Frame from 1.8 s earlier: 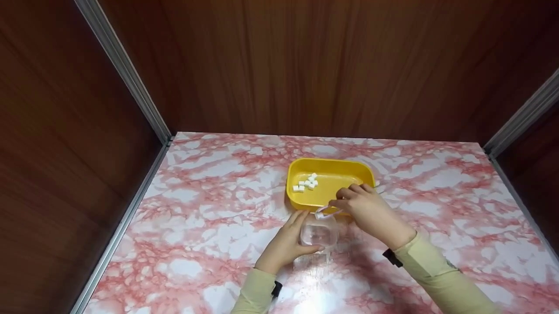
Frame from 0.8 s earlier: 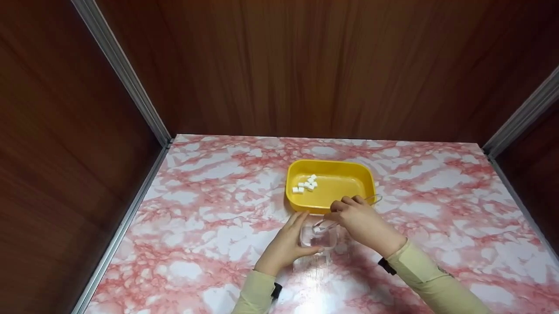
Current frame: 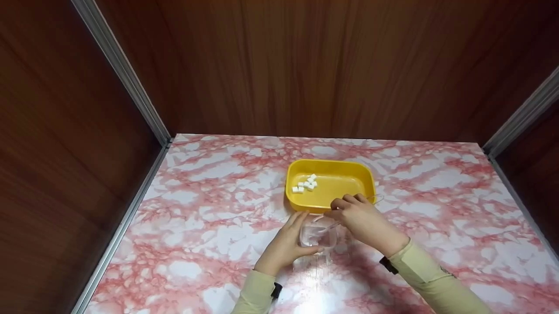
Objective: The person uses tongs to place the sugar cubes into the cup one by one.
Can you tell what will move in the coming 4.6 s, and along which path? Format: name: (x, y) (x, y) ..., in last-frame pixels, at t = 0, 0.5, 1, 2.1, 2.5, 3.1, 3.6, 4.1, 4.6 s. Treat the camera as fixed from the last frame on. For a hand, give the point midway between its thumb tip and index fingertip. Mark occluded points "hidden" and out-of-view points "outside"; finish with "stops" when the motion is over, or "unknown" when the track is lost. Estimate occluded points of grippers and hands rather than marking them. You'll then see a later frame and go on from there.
pink tongs: (344, 212) (343, 203) (348, 192) (349, 172) (348, 171) (345, 165) (342, 164) stops
right hand: (339, 215) (338, 208) (345, 195) (342, 174) (341, 172) (339, 165) (335, 164) (333, 165) (329, 169)

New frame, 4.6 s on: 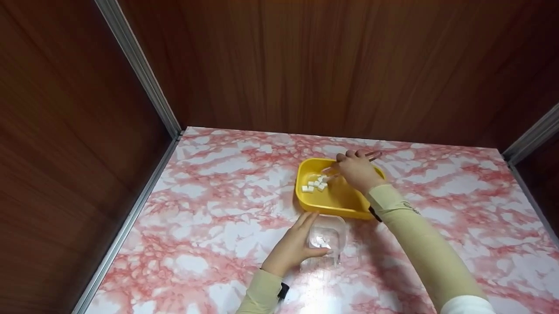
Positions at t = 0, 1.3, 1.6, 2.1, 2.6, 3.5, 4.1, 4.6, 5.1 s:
pink tongs: (351, 166) (352, 172) (351, 174) (353, 174) (353, 175) (356, 173) (361, 174) (359, 182) (357, 201)
white sugar cube: (325, 184) (325, 184) (326, 188) (328, 189) (328, 189) (330, 186) (333, 186) (329, 196) (327, 216)
right hand: (341, 169) (345, 177) (341, 180) (342, 182) (344, 180) (350, 175) (355, 176) (351, 186) (348, 207)

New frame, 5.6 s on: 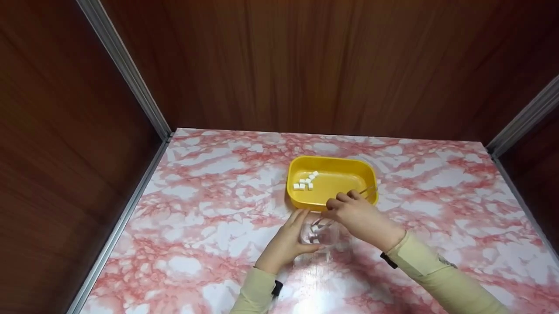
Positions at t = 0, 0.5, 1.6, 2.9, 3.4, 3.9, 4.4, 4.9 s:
pink tongs: (342, 208) (342, 209) (347, 208) (348, 183) (348, 171) (349, 163) (346, 161) (344, 161)
right hand: (335, 214) (335, 215) (341, 213) (341, 187) (340, 173) (341, 163) (338, 160) (335, 161)

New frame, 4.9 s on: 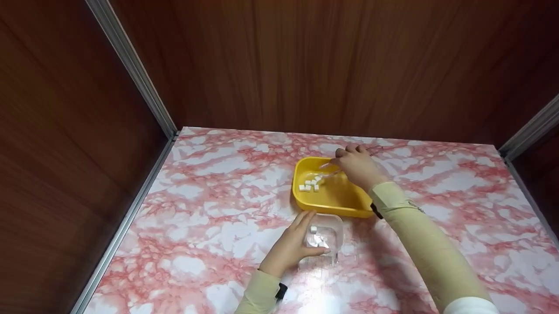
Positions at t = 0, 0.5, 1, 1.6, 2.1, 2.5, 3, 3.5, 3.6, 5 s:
pink tongs: (351, 163) (349, 163) (348, 165) (348, 166) (349, 166) (349, 167) (351, 165) (357, 166) (360, 166) (368, 175)
white sugar cube: (321, 175) (321, 175) (321, 175) (321, 175) (324, 177) (325, 178) (328, 179) (332, 178) (334, 178) (339, 188)
right hand: (342, 163) (340, 166) (339, 168) (338, 168) (341, 170) (339, 172) (344, 170) (351, 170) (352, 170) (360, 178)

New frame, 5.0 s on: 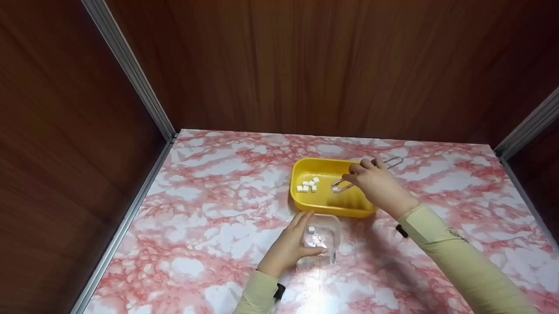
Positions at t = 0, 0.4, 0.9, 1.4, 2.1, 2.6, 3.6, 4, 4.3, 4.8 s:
pink tongs: (364, 175) (366, 180) (356, 201) (350, 215) (344, 218) (345, 217) (345, 204) (345, 194) (346, 184) (347, 174)
white sugar cube: (336, 188) (336, 193) (332, 215) (323, 234) (318, 236) (312, 234) stops
right hand: (356, 178) (359, 184) (351, 209) (343, 220) (339, 223) (341, 223) (340, 211) (340, 198) (339, 186) (338, 175)

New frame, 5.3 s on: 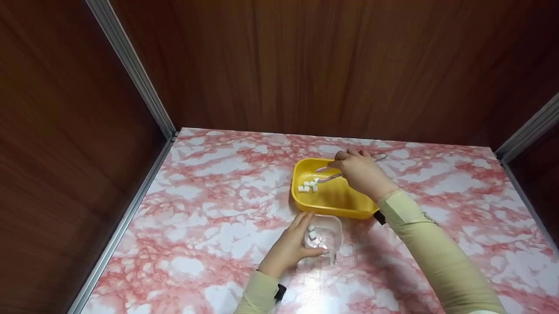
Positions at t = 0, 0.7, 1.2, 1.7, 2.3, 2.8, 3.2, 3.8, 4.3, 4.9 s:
white sugar cube: (317, 180) (317, 180) (317, 180) (317, 180) (317, 180) (317, 180) (319, 180) (320, 181) (323, 182) (330, 182)

